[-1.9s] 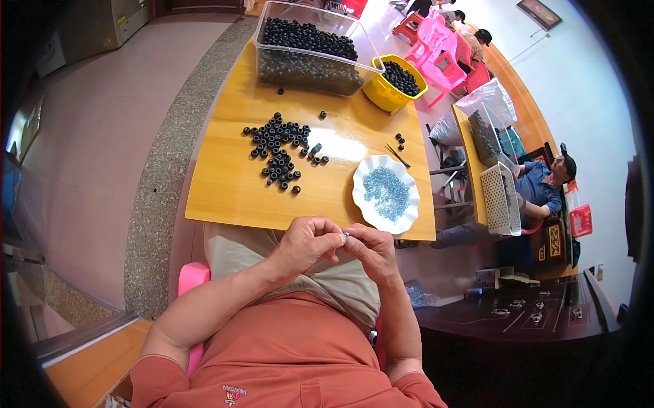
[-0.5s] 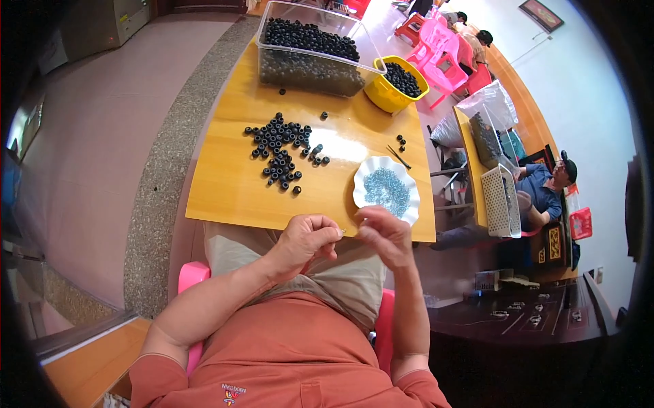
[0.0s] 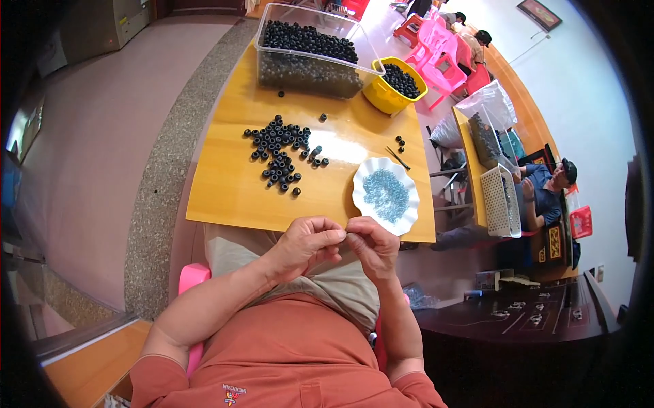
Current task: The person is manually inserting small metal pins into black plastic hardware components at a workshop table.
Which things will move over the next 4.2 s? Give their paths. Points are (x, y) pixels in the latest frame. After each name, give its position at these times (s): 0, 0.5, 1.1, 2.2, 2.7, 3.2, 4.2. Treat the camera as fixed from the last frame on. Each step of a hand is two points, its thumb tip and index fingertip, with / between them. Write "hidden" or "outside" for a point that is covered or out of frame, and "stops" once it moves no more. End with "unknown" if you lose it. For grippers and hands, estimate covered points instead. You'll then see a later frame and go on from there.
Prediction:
small black plastic cap: hidden hidden (347, 238) hidden (341, 229) (342, 225) hidden
left hand: (339, 232)/(342, 234) (341, 234)/(341, 231) (342, 237)/(346, 236) (340, 232)/(343, 231) (336, 226)/(339, 225) (336, 222)/(342, 216) (334, 222)/(339, 217)
right hand: (348, 237)/(348, 229) (349, 239)/(348, 234) (351, 237)/(349, 235) (348, 235)/(346, 234) (345, 236)/(345, 231) (325, 171)/(322, 162) (314, 173)/(313, 167)

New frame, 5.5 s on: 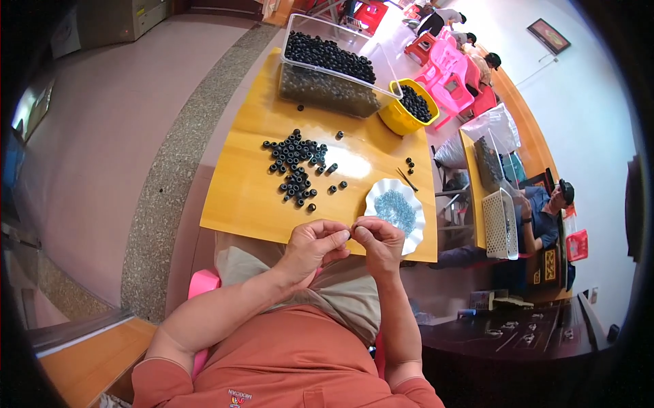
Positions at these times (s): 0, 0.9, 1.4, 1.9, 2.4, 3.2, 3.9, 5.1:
black plastic bead-shaped housing: (355, 230) (351, 234) (355, 238) (356, 241) (353, 239) (351, 241) (350, 242) (355, 241)
right hand: (357, 229)/(357, 226) (354, 237)/(353, 231) (354, 241)/(356, 235) (355, 245)/(357, 240) (349, 245)/(354, 236) (342, 248)/(354, 235) (341, 250)/(353, 237) (349, 246)/(361, 234)

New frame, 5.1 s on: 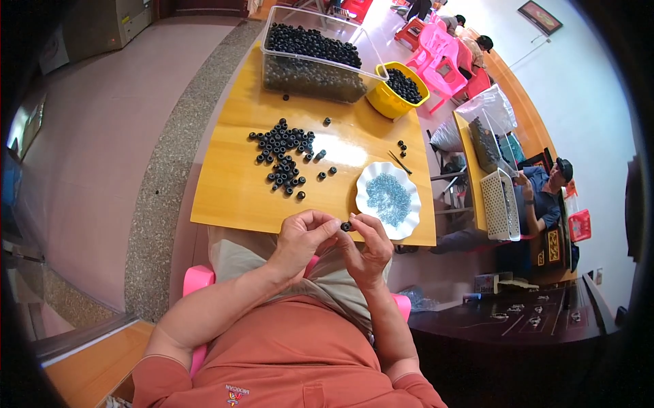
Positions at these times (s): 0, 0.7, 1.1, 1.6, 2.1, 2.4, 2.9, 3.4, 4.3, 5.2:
small black plastic cap: (345, 226) (343, 229) (343, 228) (405, 125) hidden hidden hidden hidden hidden hidden
black plastic bead-shaped housing: (347, 226) (345, 228) (345, 227) (406, 124) hidden hidden hidden hidden hidden hidden
left hand: (334, 222)/(335, 224) (336, 227)/(337, 227) (335, 228)/(335, 227) (328, 229)/(328, 230) (334, 232)/(334, 231) (338, 238)/(338, 237) (344, 245)/(345, 243) (347, 245)/(347, 243) (346, 241)/(347, 242) (334, 224)/(335, 224)
right hand: (341, 232)/(353, 220) (339, 237)/(349, 222) (337, 235)/(347, 222) (404, 129)/(406, 127) (417, 117)/(436, 102) (463, 125)/(480, 117) (320, 167)/(316, 157) (319, 168)/(316, 162) (316, 161)/(315, 154) (316, 182)/(318, 172)

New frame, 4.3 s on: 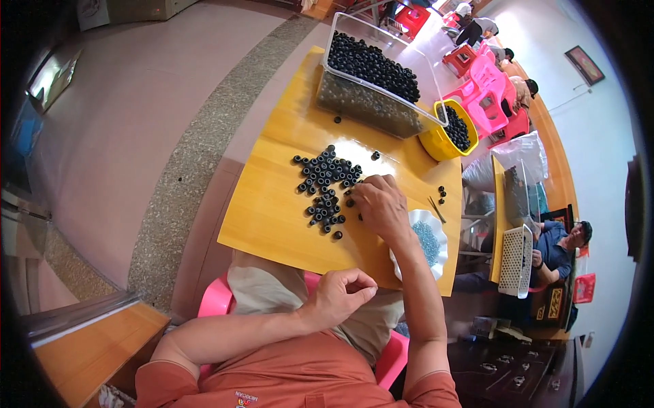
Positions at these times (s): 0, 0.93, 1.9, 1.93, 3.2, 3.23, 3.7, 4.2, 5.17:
black plastic bead-shaped component: hidden (353, 214) (373, 278) (373, 278) (373, 282) (373, 282) (371, 281) (373, 284) (368, 277)
left hand: (373, 289)/(373, 288) (365, 271)/(366, 271) (366, 274)/(366, 269) (366, 274)/(366, 269) (368, 278)/(365, 273) (367, 278)/(364, 273) (366, 276)/(365, 274) (366, 280)/(367, 278) (366, 272)/(367, 270)
right hand: (359, 198)/(358, 190) (355, 220)/(358, 211) (361, 281)/(372, 269) (361, 284)/(371, 271) (364, 289)/(374, 281) (364, 288)/(374, 281) (365, 286)/(375, 278) (366, 288)/(377, 282) (409, 257)/(409, 254)

